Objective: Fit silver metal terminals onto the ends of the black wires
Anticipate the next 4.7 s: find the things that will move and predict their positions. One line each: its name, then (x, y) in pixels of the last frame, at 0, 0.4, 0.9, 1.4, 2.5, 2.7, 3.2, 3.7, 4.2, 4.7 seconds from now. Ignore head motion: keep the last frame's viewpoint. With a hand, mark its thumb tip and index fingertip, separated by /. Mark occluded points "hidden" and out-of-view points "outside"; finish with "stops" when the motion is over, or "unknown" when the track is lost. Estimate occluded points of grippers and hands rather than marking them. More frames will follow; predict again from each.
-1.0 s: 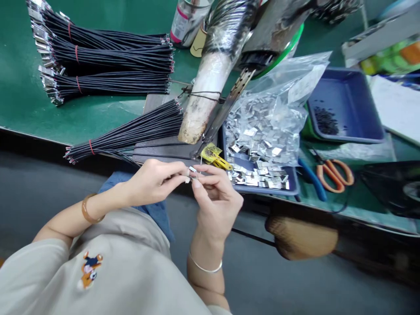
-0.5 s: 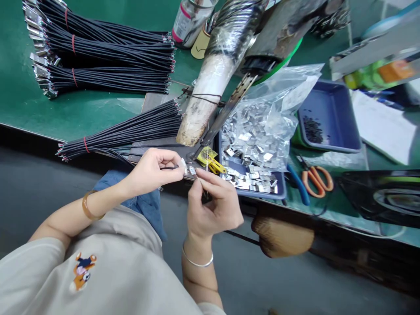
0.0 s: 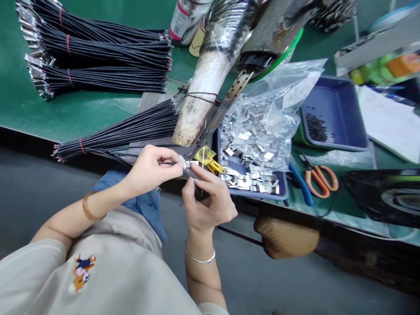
black cable with plug end: (168, 162) (172, 159) (172, 160) (172, 163) (178, 182) (181, 184) (167, 173) (175, 175) (174, 173) (164, 168)
silver metal terminal shell: (194, 164) (194, 161) (195, 161) (193, 164) (197, 188) (189, 188) (191, 177) (189, 175) (188, 172) (190, 170)
thin silver solder wire: (203, 157) hidden hidden hidden (203, 167) (192, 165) (216, 167) (206, 162) (204, 159) (210, 160)
left hand: (184, 169)/(184, 173) (186, 163)/(189, 166) (186, 165)/(189, 168) (185, 167)/(187, 172) (187, 186)/(184, 190) (183, 186)/(175, 196) (187, 182)/(183, 185) (169, 183)/(189, 169) (178, 182)/(184, 177) (184, 174)/(179, 178)
right hand: (186, 177)/(188, 182) (190, 172)/(192, 172) (190, 168)/(192, 169) (189, 172)/(191, 173) (194, 187)/(198, 192) (191, 177)/(195, 185) (220, 183)/(217, 184) (178, 180)/(173, 177) (184, 179)/(183, 179) (220, 185)/(228, 182)

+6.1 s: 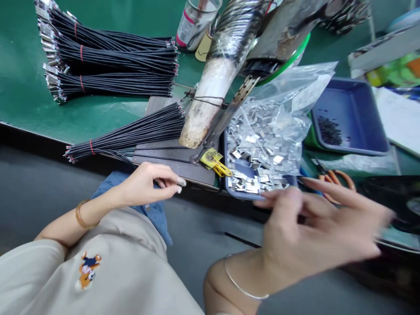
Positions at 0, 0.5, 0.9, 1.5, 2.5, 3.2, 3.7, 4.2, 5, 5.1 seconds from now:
black cable with plug end: (164, 183) (174, 177) (163, 217) (165, 195) stops
black cable with plug end: hidden hidden (173, 183) (174, 171) (180, 180) (174, 177) (179, 182) (172, 170) (173, 164) (173, 164)
silver metal terminal shell: hidden (189, 183) (180, 236) (169, 200) stops
silver metal terminal shell: hidden hidden hidden (196, 170) (194, 175) (192, 169) (194, 173) (212, 174) (197, 166) (197, 166)
thin silver solder wire: hidden hidden hidden (202, 158) (204, 164) (206, 162) (208, 161) (215, 163) (216, 159) (216, 159)
left hand: (177, 186)/(183, 187) (177, 163)/(179, 167) (190, 205)/(186, 208) (195, 179)/(187, 177) (190, 184)/(190, 188) (189, 179)/(184, 184) (191, 183)/(190, 192) (193, 179)/(189, 182) (195, 168)/(188, 177) (193, 169)/(188, 177)
right hand: (271, 177)/(279, 184) (253, 166)/(256, 174) (254, 166)/(256, 172) (198, 178)/(196, 178) (194, 184)/(194, 188) (193, 178)/(191, 181) (197, 184)/(195, 185) (209, 189)/(209, 183) (197, 180)/(199, 186) (196, 180)/(199, 186)

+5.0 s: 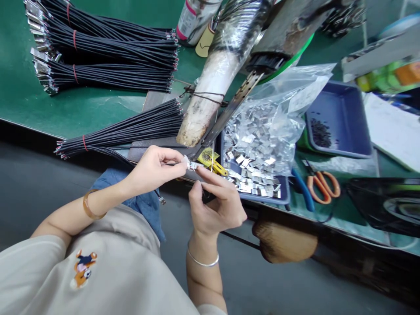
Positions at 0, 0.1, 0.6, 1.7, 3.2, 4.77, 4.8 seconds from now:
black cable with plug end: (169, 163) (169, 163) (172, 159) (174, 163) (183, 179) (171, 163) (171, 163)
silver metal terminal shell: (194, 165) (194, 165) (196, 161) (197, 163) (203, 183) (195, 162) (195, 161)
thin silver solder wire: (213, 158) (213, 158) hidden (198, 166) (212, 163) hidden hidden
left hand: (191, 168)/(184, 177) (189, 168)/(183, 176) (193, 164)/(189, 169) (190, 165)/(191, 171) (191, 183)/(185, 186) (189, 164)/(184, 169) (189, 164)/(184, 169)
right hand: (192, 179)/(195, 185) (192, 179)/(194, 185) (193, 174)/(195, 175) (193, 169)/(195, 171) (206, 177)/(211, 183) (193, 171)/(195, 174) (193, 171)/(194, 174)

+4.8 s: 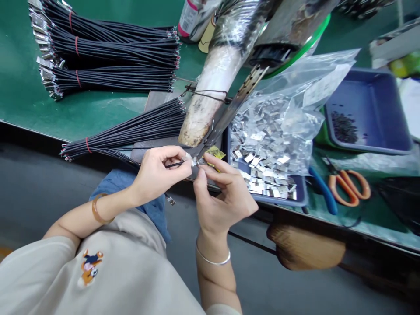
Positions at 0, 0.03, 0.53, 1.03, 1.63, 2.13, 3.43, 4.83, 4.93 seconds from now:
black cable with plug end: (174, 164) (174, 163) (174, 167) (168, 203) (161, 187) hidden hidden hidden hidden
black cable with plug end: hidden hidden hidden hidden (148, 151) (173, 174) (179, 177) (172, 164) (172, 163)
silver metal terminal shell: (199, 162) (199, 162) (196, 163) (181, 209) (170, 194) hidden hidden hidden hidden
silver metal terminal shell: hidden hidden hidden hidden hidden (234, 176) (196, 170) (201, 164) (201, 163)
thin silver solder wire: hidden hidden (216, 150) (264, 147) hidden hidden hidden (209, 157) (208, 157)
left hand: (192, 165)/(187, 170) (192, 164)/(187, 170) (191, 167)/(186, 172) (168, 204)/(167, 212) (170, 149)/(171, 153) (188, 188)/(193, 190) (190, 180)/(195, 183) (193, 171)/(189, 174) (192, 170)/(188, 175)
right hand: (197, 172)/(198, 175) (197, 171)/(198, 175) (195, 175)/(196, 183) (274, 176)/(288, 181) (234, 155)/(248, 163) (243, 178)/(255, 193) (196, 180)/(196, 184) (190, 179)/(191, 184) (191, 180)/(192, 184)

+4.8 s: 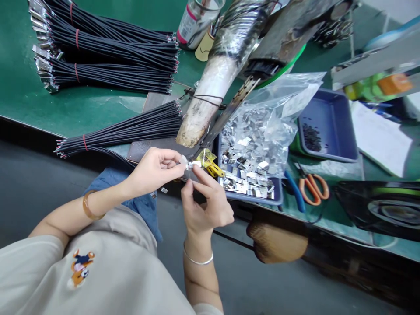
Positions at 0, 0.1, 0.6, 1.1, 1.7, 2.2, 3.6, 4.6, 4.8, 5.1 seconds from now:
black cable with plug end: (169, 163) (169, 163) (173, 160) (174, 163) (172, 171) (172, 165) (165, 179) (173, 178) (172, 178) (164, 174)
silver metal terminal shell: (196, 164) (196, 163) (196, 160) (196, 162) (195, 175) (194, 164) (182, 180) (186, 180) stops
thin silver solder wire: (203, 157) (203, 157) hidden hidden hidden hidden (199, 162) (207, 163) (204, 161) (215, 162)
left hand: (189, 170)/(184, 174) (188, 169)/(183, 175) (190, 163)/(191, 168) (188, 165)/(185, 171) (187, 176)/(181, 182) (188, 168)/(185, 175) (175, 185)/(173, 187) (169, 184)/(177, 171) (168, 185)/(178, 169) (175, 182)/(175, 181)
right hand: (185, 178)/(186, 183) (186, 179)/(188, 183) (191, 172)/(192, 174) (191, 171)/(193, 175) (192, 179)/(194, 182) (191, 169)/(192, 172) (185, 179)/(181, 184) (187, 184)/(180, 179) (179, 182)/(173, 181) (209, 184)/(206, 186)

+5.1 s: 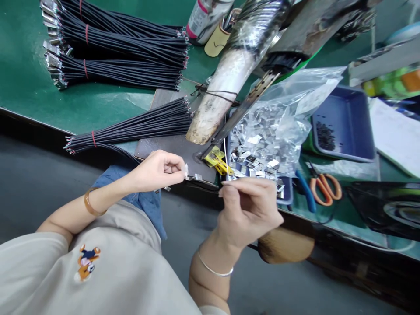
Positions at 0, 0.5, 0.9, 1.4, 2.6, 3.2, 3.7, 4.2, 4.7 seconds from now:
black cable with plug end: (172, 171) (172, 170) (174, 172) (174, 174) (174, 172) (176, 170) (179, 160) (181, 159) (181, 157)
silver metal terminal shell: (198, 177) (198, 176) (197, 177) (198, 177) (199, 176) (203, 172) (204, 160) (205, 158) (206, 157)
left hand: (184, 179)/(183, 178) (195, 176)/(185, 182) (180, 178)/(181, 181) (180, 179)/(180, 182) (194, 179)/(189, 182) (196, 175)/(191, 179) (197, 163)/(190, 169) (198, 163)/(193, 167) (199, 162)/(194, 165)
right hand: (219, 181)/(216, 183) (234, 186)/(232, 185) (188, 177)/(190, 168) (191, 179)/(194, 173) (202, 179)/(204, 174) (259, 193)/(268, 188) (201, 168)/(201, 171) stops

